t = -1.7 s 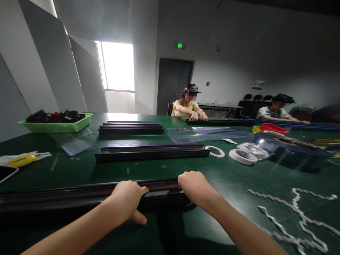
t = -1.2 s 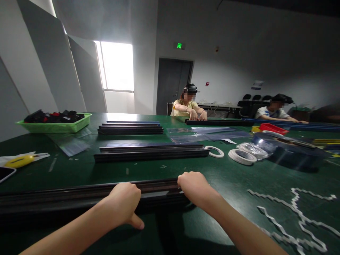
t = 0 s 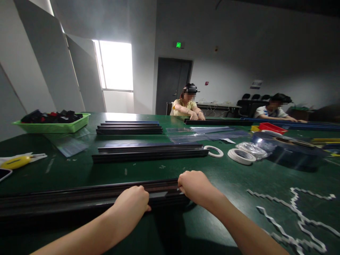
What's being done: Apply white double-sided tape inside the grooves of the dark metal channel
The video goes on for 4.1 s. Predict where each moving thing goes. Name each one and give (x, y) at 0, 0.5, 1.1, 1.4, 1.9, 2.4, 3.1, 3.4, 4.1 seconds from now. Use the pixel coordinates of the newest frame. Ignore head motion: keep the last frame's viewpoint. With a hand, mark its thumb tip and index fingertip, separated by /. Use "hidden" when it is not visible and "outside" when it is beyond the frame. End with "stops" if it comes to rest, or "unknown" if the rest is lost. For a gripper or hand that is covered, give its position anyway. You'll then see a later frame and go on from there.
left hand: (149, 205)/(143, 210) (145, 211)/(138, 203) (139, 225)/(145, 192) (138, 228)/(145, 191) (144, 228)/(149, 191) (150, 228)/(155, 191) (155, 227)/(159, 191) (164, 226)/(160, 197) (171, 214)/(158, 200)

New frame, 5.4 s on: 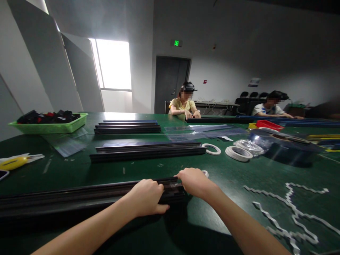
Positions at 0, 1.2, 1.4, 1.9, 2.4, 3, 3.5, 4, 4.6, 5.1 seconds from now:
dark metal channel: (95, 200) (93, 200) (92, 200) (92, 200) (92, 201) (90, 202) (89, 202) (87, 201) stops
thin white tape roll: (205, 174) (204, 173) (204, 174) (204, 174) (206, 176) (207, 173) (171, 164) stops
left hand: (168, 206)/(159, 195) (178, 211)/(169, 193) (179, 213)/(173, 192) (181, 211)/(173, 191) (181, 211)/(173, 191) (179, 207)/(171, 193) (178, 204)/(170, 194) (174, 205)/(164, 198) (152, 205)/(141, 200) (150, 206)/(144, 199)
right hand: (186, 183)/(179, 183) (185, 183)/(180, 183) (185, 183)/(180, 182) (184, 184)/(181, 184) (185, 186)/(179, 183) (187, 176)/(182, 176) (178, 170)/(167, 161) (178, 169)/(182, 172) (169, 205)/(177, 200) (166, 204)/(174, 196)

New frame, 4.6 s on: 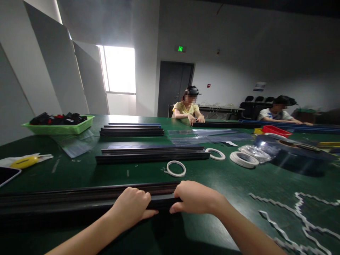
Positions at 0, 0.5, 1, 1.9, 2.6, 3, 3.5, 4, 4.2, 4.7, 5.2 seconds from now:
dark metal channel: (93, 203) (92, 203) (90, 205) (89, 204) (99, 202) (99, 204) (98, 204) (98, 204) (97, 204) (113, 201) (113, 202)
right hand: (173, 209)/(181, 205) (170, 209)/(177, 201) (161, 208)/(168, 207) (162, 207)/(167, 207) (182, 202)/(185, 200) (174, 204)/(179, 201) (165, 207)/(169, 203) (161, 205)/(164, 204) (162, 204)/(166, 204) (179, 203)/(185, 201) (169, 205)/(175, 200)

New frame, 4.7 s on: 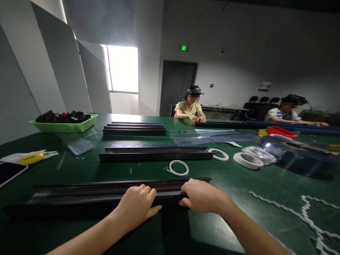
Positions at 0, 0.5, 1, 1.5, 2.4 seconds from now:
dark metal channel: (117, 198) (117, 199) (115, 199) (117, 198) (130, 198)
right hand: (182, 202)/(188, 201) (173, 204)/(179, 200) (165, 204)/(169, 201) (165, 203)/(169, 204) (171, 206)/(174, 202)

